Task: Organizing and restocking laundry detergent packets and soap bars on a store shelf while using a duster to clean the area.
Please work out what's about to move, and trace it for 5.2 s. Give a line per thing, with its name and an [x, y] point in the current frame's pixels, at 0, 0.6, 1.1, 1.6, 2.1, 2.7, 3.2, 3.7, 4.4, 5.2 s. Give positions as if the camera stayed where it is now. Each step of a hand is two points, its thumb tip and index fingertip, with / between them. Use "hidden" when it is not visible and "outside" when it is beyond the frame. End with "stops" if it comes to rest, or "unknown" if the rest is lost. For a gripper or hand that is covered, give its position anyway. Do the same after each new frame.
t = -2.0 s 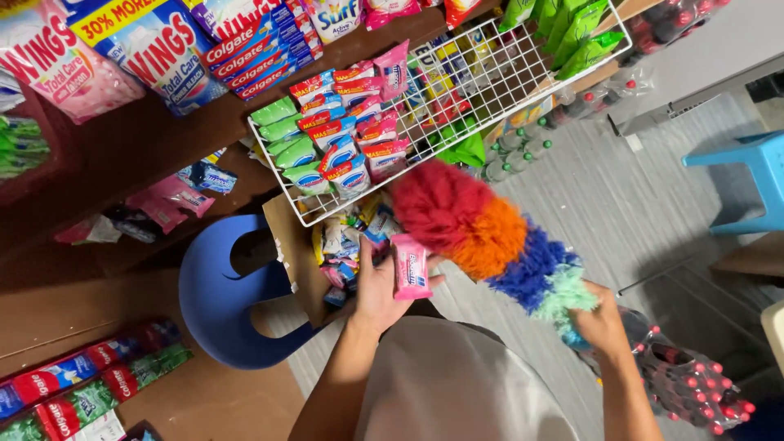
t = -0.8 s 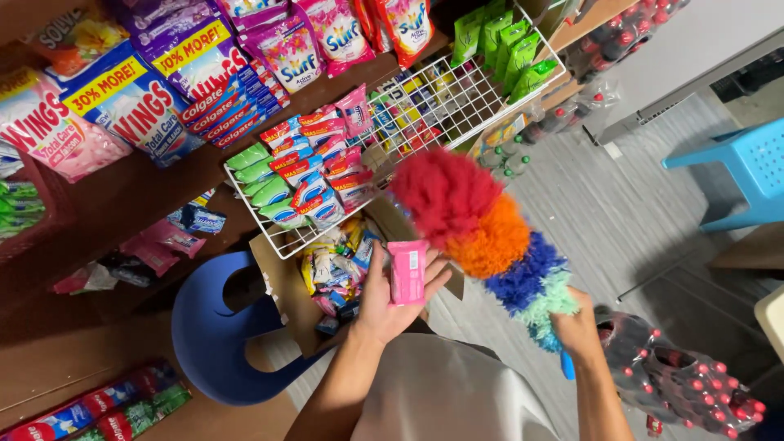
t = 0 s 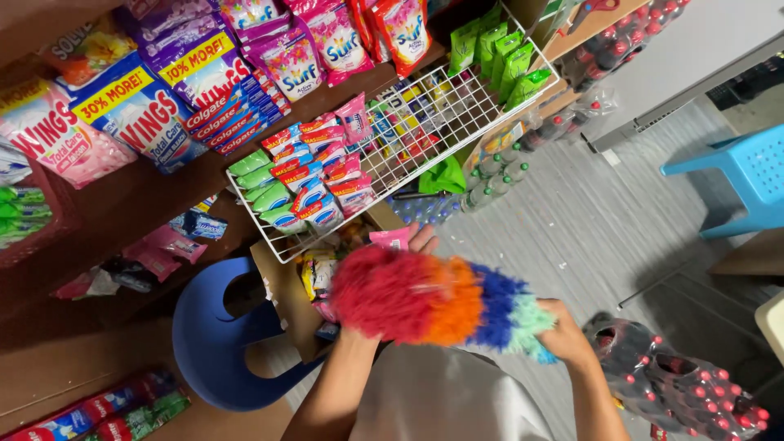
multicolored fluffy duster: [451, 301] [467, 279] [454, 298] [534, 224] [523, 224] [509, 232] [502, 234] [509, 234] [501, 255] [418, 313]
pink wrapped soap bar: [393, 240] hidden hidden [395, 227] [369, 122] hidden hidden hidden [346, 134] [346, 134]
left hand: [379, 245]/[418, 227] [372, 242]/[396, 222] [369, 253]/[409, 239] [398, 222]/[391, 194] [368, 125]/[371, 101] [363, 139]/[364, 133] [361, 132]/[361, 132] [402, 164]/[388, 153] [371, 310]/[369, 304] [342, 261]/[372, 238]
right hand: [529, 325]/[520, 322] [535, 315]/[526, 313] [535, 318]/[524, 316] [569, 294]/[563, 290] [553, 300]/[548, 292] [544, 305]/[539, 298] [544, 302]/[538, 295] [547, 304]/[543, 297] [546, 316]/[538, 307] [503, 328]/[492, 323]

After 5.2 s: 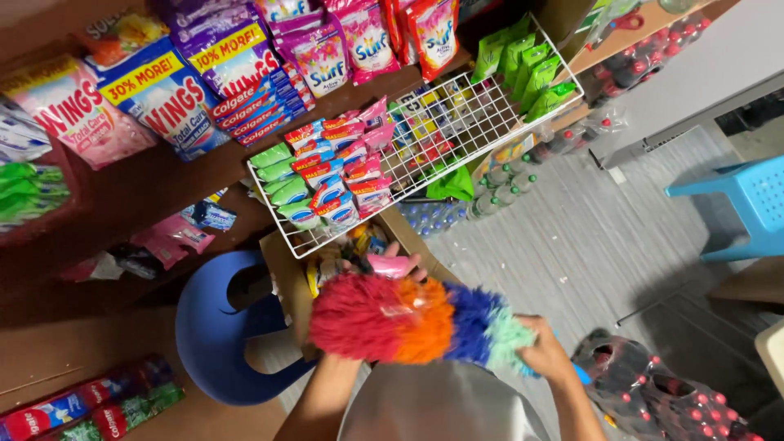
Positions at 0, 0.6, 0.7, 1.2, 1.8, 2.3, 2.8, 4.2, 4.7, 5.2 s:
multicolored fluffy duster: [429, 322] [463, 296] [442, 307] [482, 331] [484, 269] [466, 275] [557, 226] [536, 224] [527, 232] [523, 232]
pink wrapped soap bar: [388, 265] [418, 257] [424, 255] [410, 242] [423, 282] [423, 265] [422, 248] [389, 143] hidden hidden
left hand: [362, 267]/[393, 244] [366, 248]/[414, 236] [370, 251]/[429, 238] [394, 258]/[427, 252] [385, 244]/[420, 226] [360, 232]/[431, 223] [410, 236]/[410, 204] [390, 148]/[389, 120] [378, 141]/[386, 118] [372, 154]/[389, 123]
right hand: [515, 342]/[505, 337] [537, 339]/[529, 340] [531, 342]/[520, 337] [553, 349]/[550, 349] [563, 326]/[550, 318] [555, 333]/[538, 320] [581, 311]/[578, 306] [572, 310]/[568, 304] [563, 313]/[559, 308] [561, 313]/[556, 310]

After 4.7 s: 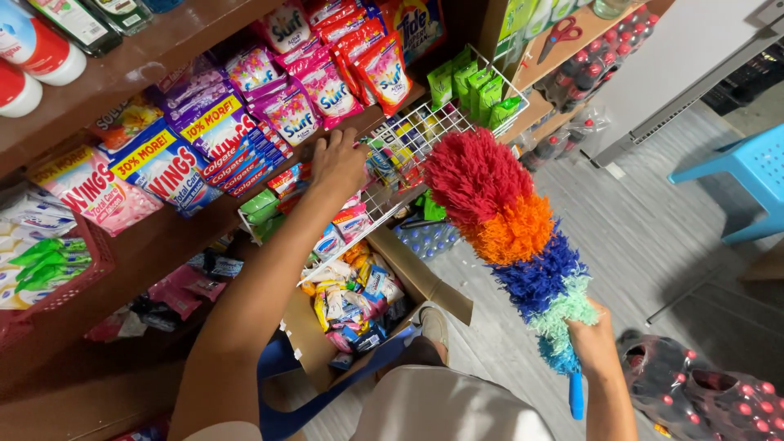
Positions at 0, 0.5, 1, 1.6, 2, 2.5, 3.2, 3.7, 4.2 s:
multicolored fluffy duster: [514, 238] [512, 239] [509, 236] [508, 240] [493, 246] [493, 257] [513, 264] [463, 313] [471, 313]
pink wrapped soap bar: hidden hidden hidden hidden hidden hidden [382, 323] [356, 322] hidden
left hand: [359, 173]/[364, 152] [355, 185]/[367, 155] [362, 192]/[370, 163] [378, 166]/[381, 161] [420, 277]/[405, 280] [382, 325]/[373, 325] [382, 326]/[379, 323] [338, 304]/[368, 298] [392, 278]/[412, 252]
right hand: [564, 314]/[558, 309] [562, 314]/[556, 312] [558, 314]/[553, 308] [563, 315]/[554, 305] [546, 320]/[539, 310] [548, 331]/[539, 321] [562, 343]/[554, 331] [542, 347]/[533, 342] [551, 339]/[543, 339]

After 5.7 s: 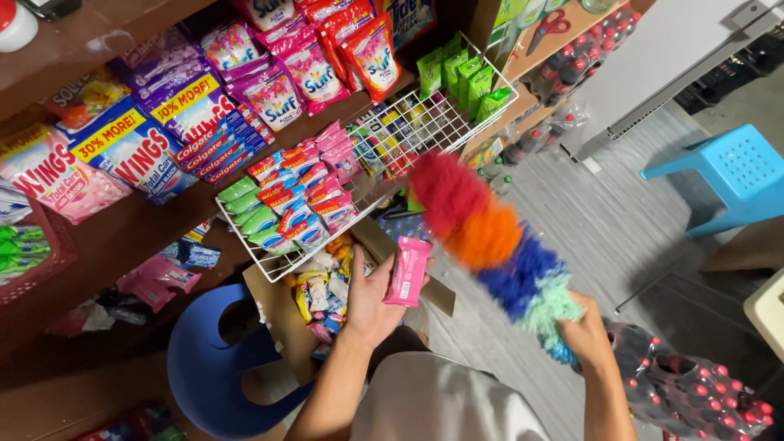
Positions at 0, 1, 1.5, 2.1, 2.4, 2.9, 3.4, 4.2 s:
multicolored fluffy duster: [500, 250] [455, 313] [445, 311] [525, 226] [525, 225] [515, 234] [529, 233] [521, 239]
pink wrapped soap bar: [408, 271] [405, 258] [404, 252] [384, 268] [365, 186] hidden hidden hidden
left hand: [356, 246]/[416, 241] [380, 274]/[400, 257] [366, 277]/[389, 266] [382, 267]/[390, 238] [374, 199]/[363, 177] [356, 167]/[359, 154] [357, 174]/[354, 173] [381, 171]/[381, 152]
right hand: [555, 317]/[539, 308] [533, 334]/[523, 331] [542, 337]/[523, 328] [572, 303]/[561, 295] [566, 305]/[559, 296] [556, 310]/[549, 302] stops

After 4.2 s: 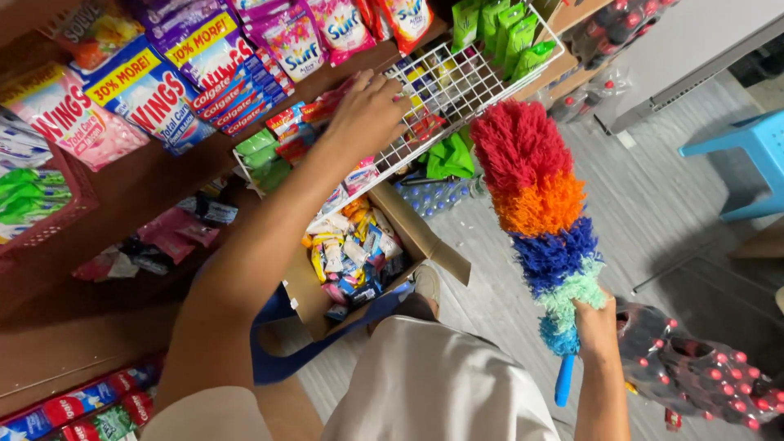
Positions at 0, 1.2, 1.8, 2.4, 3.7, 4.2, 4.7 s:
multicolored fluffy duster: [543, 218] [498, 244] [509, 239] [439, 291] [529, 249] [461, 265] [518, 204]
pink wrapped soap bar: hidden hidden [376, 277] hidden [388, 241] stops
left hand: [402, 133]/[403, 111] [375, 272]/[370, 278] [375, 269]/[372, 276] [348, 240]/[391, 227] [380, 219]/[398, 208] [340, 207]/[410, 202] [335, 205]/[404, 199]
right hand: [571, 297]/[567, 288] [545, 322]/[540, 316] [552, 312]/[544, 304] [533, 320]/[521, 316] [578, 299]/[568, 295] [548, 306]/[532, 299] [565, 289]/[551, 279]

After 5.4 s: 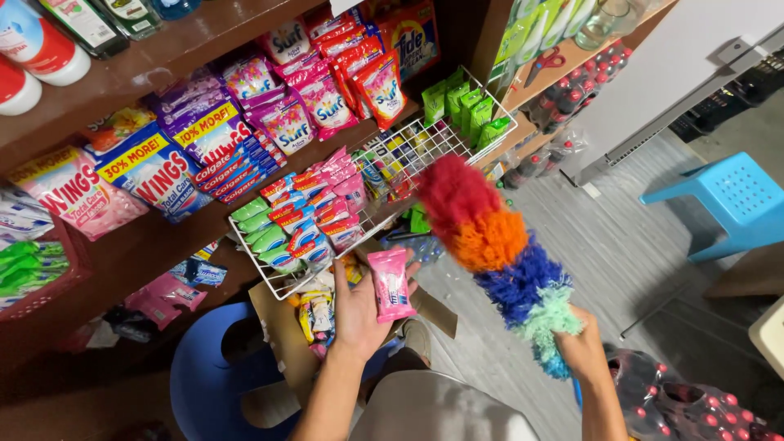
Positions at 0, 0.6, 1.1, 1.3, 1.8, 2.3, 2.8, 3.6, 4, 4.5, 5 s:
multicolored fluffy duster: [500, 252] [451, 313] [506, 250] [533, 243] [530, 246] [522, 250] [520, 250] [509, 252] [508, 249] [495, 248] [500, 250]
pink wrapped soap bar: [391, 284] [391, 258] [387, 284] [377, 280] [347, 200] [361, 202] [362, 201] [372, 185] [377, 177] hidden hidden
left hand: [334, 259]/[396, 248] [333, 257]/[399, 247] [330, 256]/[395, 247] [360, 270]/[385, 251] [352, 205]/[342, 186] [353, 192]/[363, 179] [358, 185]/[365, 171] [383, 199]/[383, 198] [381, 172]/[378, 146] [361, 197]/[366, 186] [374, 199]/[374, 198]
right hand: [551, 321]/[539, 320] [536, 347]/[520, 328] [556, 324]/[543, 317] [571, 326]/[565, 316] [567, 326]/[563, 316] [560, 328]/[555, 319] [559, 330]/[553, 320] [550, 327]/[545, 323] [551, 327]/[546, 320] [543, 321]/[537, 317] [545, 324]/[538, 318]

